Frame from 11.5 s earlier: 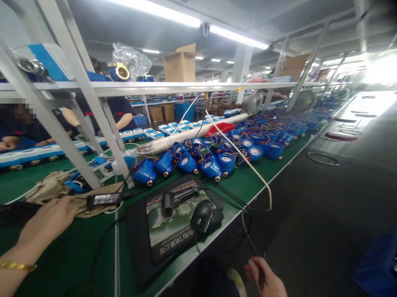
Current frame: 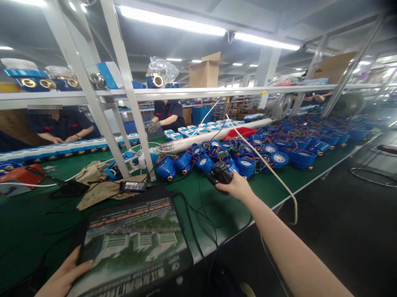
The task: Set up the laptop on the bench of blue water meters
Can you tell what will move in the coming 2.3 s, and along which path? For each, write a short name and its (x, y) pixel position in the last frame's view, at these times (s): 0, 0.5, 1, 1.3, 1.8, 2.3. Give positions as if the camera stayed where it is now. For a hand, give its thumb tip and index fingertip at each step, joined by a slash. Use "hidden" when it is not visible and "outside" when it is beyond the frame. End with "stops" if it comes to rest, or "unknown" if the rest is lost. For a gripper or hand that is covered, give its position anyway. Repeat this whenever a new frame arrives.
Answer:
printed mouse pad: hidden (206, 252) (187, 199) (218, 205) (230, 215) (212, 218)
black computer mouse: (216, 182) (193, 149) (219, 172) (219, 186) (239, 195) (228, 198)
black handheld barcode scanner: (223, 173) (204, 131) (230, 152) (226, 177) (246, 187) (236, 193)
right hand: (218, 184)/(227, 177) (200, 157)/(208, 142) (229, 179)/(237, 162) (223, 192)/(233, 181) (240, 197)/(253, 191) (230, 200)/(240, 196)

